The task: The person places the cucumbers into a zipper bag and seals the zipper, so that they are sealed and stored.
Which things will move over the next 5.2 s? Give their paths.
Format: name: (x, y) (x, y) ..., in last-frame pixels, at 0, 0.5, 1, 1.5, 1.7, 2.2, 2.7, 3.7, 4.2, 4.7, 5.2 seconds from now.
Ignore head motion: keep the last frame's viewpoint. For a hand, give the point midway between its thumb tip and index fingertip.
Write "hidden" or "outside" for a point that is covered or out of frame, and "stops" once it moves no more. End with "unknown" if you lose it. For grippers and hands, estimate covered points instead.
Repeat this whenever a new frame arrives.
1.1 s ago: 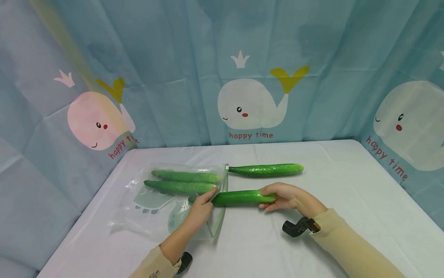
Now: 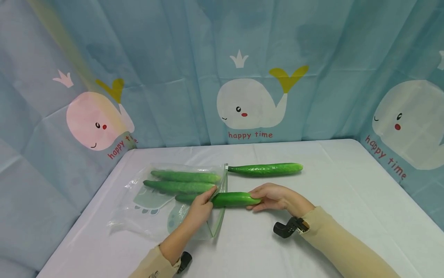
green cucumber: (219, 199) (217, 199) (213, 200) (202, 199) (198, 199) (188, 200) (184, 200) (180, 199) stops
right hand: (244, 199) (243, 199) (240, 199) (229, 200) (225, 200) (218, 200) (214, 201) (211, 203) (210, 203) (214, 203) (241, 194)

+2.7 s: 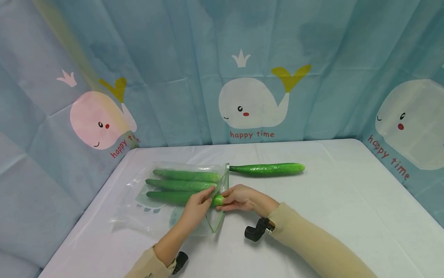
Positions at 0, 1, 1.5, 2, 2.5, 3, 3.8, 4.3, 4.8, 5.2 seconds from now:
right hand: (216, 200) (212, 202) (212, 202) (215, 202) (242, 194) (268, 175) (283, 165) (283, 167) (284, 169) (289, 170)

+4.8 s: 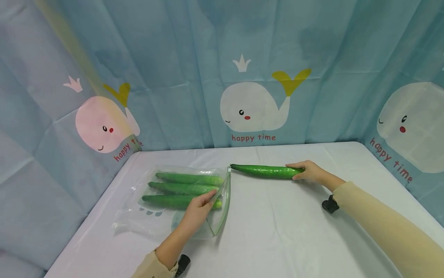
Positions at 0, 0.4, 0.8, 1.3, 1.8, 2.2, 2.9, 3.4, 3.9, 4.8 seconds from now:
green cucumber: (268, 171) (273, 175) (278, 179) (279, 188) (276, 195) (271, 200) (259, 204) (249, 207) (240, 210) (228, 211)
right hand: (286, 172) (290, 173) (298, 177) (301, 184) (300, 190) (296, 193) (283, 197) (273, 200) (263, 204) (249, 206)

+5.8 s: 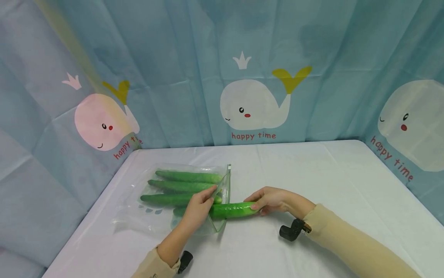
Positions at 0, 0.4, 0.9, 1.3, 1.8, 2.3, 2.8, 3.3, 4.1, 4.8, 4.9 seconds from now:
green cucumber: (217, 211) (212, 210) (203, 211) (195, 211) (191, 211) (189, 211) (184, 211) (180, 212) stops
left hand: (210, 193) (210, 193) (210, 193) (210, 193) (210, 193) (210, 193) (210, 194) (210, 194) (211, 195) (216, 201) (217, 201)
right hand: (243, 209) (239, 207) (230, 209) (222, 211) (218, 211) (220, 212) (216, 213) (213, 215) (221, 212) (233, 185) (232, 181)

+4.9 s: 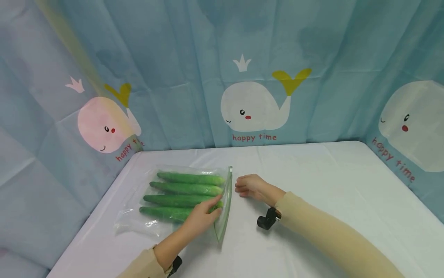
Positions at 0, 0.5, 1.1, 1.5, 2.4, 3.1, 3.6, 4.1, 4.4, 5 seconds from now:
left hand: (218, 203) (217, 193) (215, 165) (219, 166) (221, 167) (218, 163) (218, 162) (217, 159) stops
right hand: (233, 182) (225, 174) (223, 173) (222, 171) (222, 170) (219, 178) (219, 182) (220, 192) (220, 198) (220, 202)

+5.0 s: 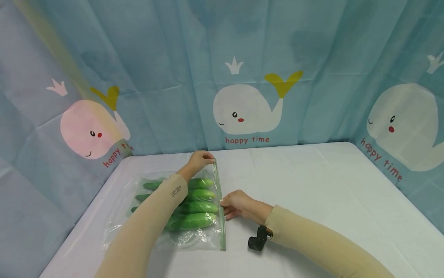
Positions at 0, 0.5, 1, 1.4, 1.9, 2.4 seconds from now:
right hand: (215, 207) (215, 213) (215, 217) (216, 222) (220, 229) unknown

